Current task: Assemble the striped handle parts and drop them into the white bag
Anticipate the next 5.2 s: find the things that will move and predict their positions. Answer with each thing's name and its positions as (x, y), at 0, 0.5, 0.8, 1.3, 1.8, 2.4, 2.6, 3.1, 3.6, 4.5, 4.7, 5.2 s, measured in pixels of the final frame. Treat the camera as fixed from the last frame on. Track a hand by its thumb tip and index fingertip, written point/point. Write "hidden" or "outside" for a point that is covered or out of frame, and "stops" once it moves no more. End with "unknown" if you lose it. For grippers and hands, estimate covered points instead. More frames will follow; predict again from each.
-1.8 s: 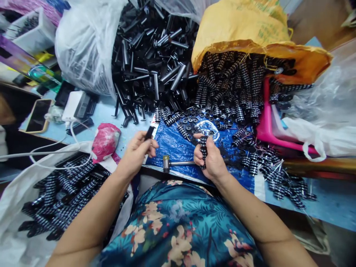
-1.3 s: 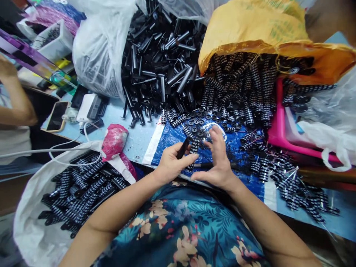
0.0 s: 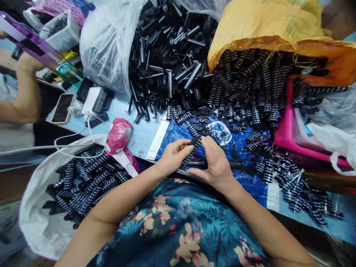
small hammer: (199, 163) (192, 144) (176, 162) (185, 159) (197, 154) (197, 154) (197, 154) (197, 154) (197, 154) (197, 154) (197, 154) (189, 141)
striped roller: (191, 151) (171, 143) (171, 146) hidden hidden hidden hidden hidden hidden hidden hidden hidden
black plastic handle frame: (189, 149) (173, 140) (173, 142) hidden hidden hidden hidden hidden hidden hidden hidden hidden
striped roller: hidden hidden hidden hidden hidden (223, 104) (226, 115) (204, 150) (213, 142) (196, 153) (189, 151) (169, 143)
black plastic handle frame: hidden hidden hidden hidden (140, 108) (158, 134) (160, 137) (189, 137) (196, 142) (194, 148) (187, 148) (171, 140)
left hand: (193, 147)/(194, 143) (176, 149)/(170, 147) (176, 151)/(170, 145) (129, 141)/(130, 135) (141, 112)/(140, 112) (160, 126)/(157, 131) (167, 128)/(163, 128) (198, 137)/(197, 140) (209, 146)/(202, 145) (199, 145)/(199, 143) (190, 145)/(189, 143) (174, 148)/(170, 145)
right hand: (190, 166)/(202, 144) (203, 151)/(199, 148) (191, 165)/(184, 160) (195, 160)/(195, 156) (226, 110)/(222, 112) (217, 105)/(222, 98) (217, 117)/(221, 109) (205, 134)/(197, 144) (223, 129)/(207, 130) (191, 164)/(206, 141) (187, 166)/(197, 142) (197, 147)/(193, 147)

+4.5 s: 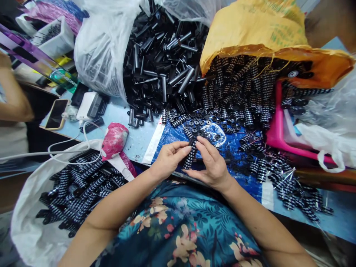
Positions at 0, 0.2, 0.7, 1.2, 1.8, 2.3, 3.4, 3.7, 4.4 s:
small hammer: (191, 157) (191, 157) (184, 144) (176, 165) (199, 158) (205, 160) stops
striped roller: (190, 156) (184, 154) (165, 146) (165, 145) hidden hidden hidden hidden hidden
black plastic handle frame: (189, 151) (182, 151) (167, 143) (167, 142) hidden hidden hidden hidden hidden
striped roller: hidden hidden hidden hidden hidden (206, 97) (214, 144) (203, 146) (194, 157)
black plastic handle frame: hidden hidden hidden hidden hidden hidden (197, 142) (192, 145) (193, 152)
left hand: (193, 148)/(194, 146) (185, 148)/(184, 146) (170, 151)/(166, 148) (166, 150)/(161, 146) (153, 114)/(147, 116) unknown
right hand: (186, 167)/(198, 144) (182, 168)/(191, 145) (192, 150)/(189, 150) (182, 168)/(176, 163) (202, 151)/(201, 147) (201, 102)/(207, 95) (226, 130)/(208, 133) (194, 166)/(213, 133) (187, 166)/(204, 144)

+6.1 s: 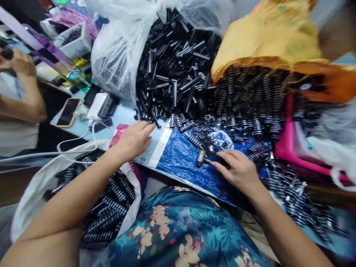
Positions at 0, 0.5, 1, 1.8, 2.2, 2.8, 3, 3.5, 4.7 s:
small hammer: (215, 163) (237, 172) (237, 172) (237, 172) (237, 172) (237, 172) (218, 165) (200, 155) (221, 169)
striped roller: hidden (220, 103) (221, 144) (225, 159) (211, 157) (205, 166) (190, 151) (180, 150) hidden
black plastic handle frame: hidden hidden (175, 144) (204, 153) (200, 157) (202, 163) (193, 147) (182, 148) hidden
left hand: (150, 138)/(154, 132) (170, 126)/(166, 130) (179, 145)/(179, 143) (215, 157)/(208, 153) (211, 160)/(204, 162) (207, 160)/(206, 160) (195, 155)/(193, 151) (186, 157)/(180, 153) (150, 119)/(147, 123)
right hand: (215, 162)/(217, 157) (218, 108)/(226, 103) (235, 126)/(219, 131) (238, 143)/(220, 145) (201, 174)/(224, 147) (200, 183)/(218, 155) (213, 172)/(219, 156) (208, 160)/(205, 158) (242, 130)/(238, 131)

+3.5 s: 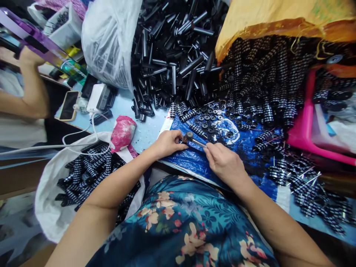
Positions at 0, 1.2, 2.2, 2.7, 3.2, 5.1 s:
small hammer: (202, 145) (224, 159) (224, 159) (224, 159) hidden (198, 150)
striped roller: hidden (247, 120) (236, 105) (224, 146) (201, 150) (181, 141)
black plastic handle frame: hidden hidden (164, 131) (183, 134) (194, 148) (183, 137)
left hand: (187, 147)/(181, 143) (148, 109)/(146, 114) (170, 127)/(167, 126) (192, 136)/(185, 142) (209, 160)/(207, 154) (184, 147)/(178, 142)
right hand: (209, 150)/(206, 148) (250, 117)/(244, 118) (228, 106)/(226, 101) (234, 126)/(218, 128) (195, 172)/(212, 140) (208, 156)/(202, 148)

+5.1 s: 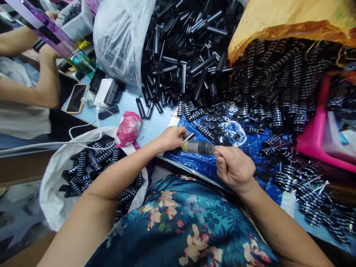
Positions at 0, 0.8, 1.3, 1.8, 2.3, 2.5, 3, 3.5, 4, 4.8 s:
small hammer: (208, 150) (210, 158) (233, 156) (233, 156) (233, 156) (233, 156) (233, 156) (233, 156) (233, 156) (223, 142)
striped roller: hidden hidden (239, 105) (249, 108) (231, 152) (234, 153) (221, 146) (228, 153) (220, 160) (184, 140)
black plastic handle frame: (140, 108) (140, 108) (140, 87) (134, 86) (196, 135) (202, 142) (207, 146) (218, 149) (218, 154) (187, 137)
left hand: (189, 147)/(183, 141) (137, 114)/(128, 118) (139, 98)/(138, 94) (135, 85)/(129, 80) (204, 136)/(201, 138) (214, 145)/(208, 148) (225, 156)/(214, 153) (236, 151)/(225, 153) (228, 147)/(221, 148) (189, 145)/(184, 140)
right hand: (216, 157)/(209, 149) (212, 157)/(212, 152) (239, 109)/(247, 105) (250, 121)/(254, 111) (243, 129)/(223, 137) (251, 129)/(227, 132) (218, 167)/(243, 129) (224, 171)/(244, 144) (213, 173)/(237, 148) (226, 151)/(220, 147)

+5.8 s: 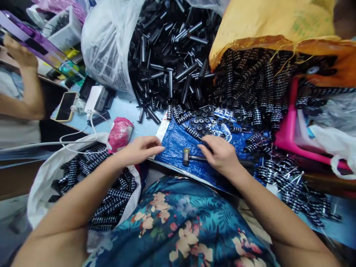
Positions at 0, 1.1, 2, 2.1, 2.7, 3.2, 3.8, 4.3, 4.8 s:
striped roller: (193, 133) (187, 151) (189, 152) (180, 143) (194, 157) (194, 158) (190, 151) (193, 154) (193, 157)
left hand: (162, 152)/(159, 151) (195, 135)/(196, 141) (195, 137)/(193, 134) (186, 130)/(188, 132) (209, 145)/(206, 148) (208, 147)/(206, 150) (199, 138)/(197, 135) (205, 142)/(202, 144) (205, 145)/(202, 146)
right hand: (199, 146)/(199, 140) (206, 125)/(203, 127) (205, 141)/(204, 134) (218, 136)/(218, 131) (220, 138)/(214, 136) (216, 142)/(209, 138) (205, 137)/(203, 133) (214, 133)/(210, 135) (213, 138)/(209, 138)

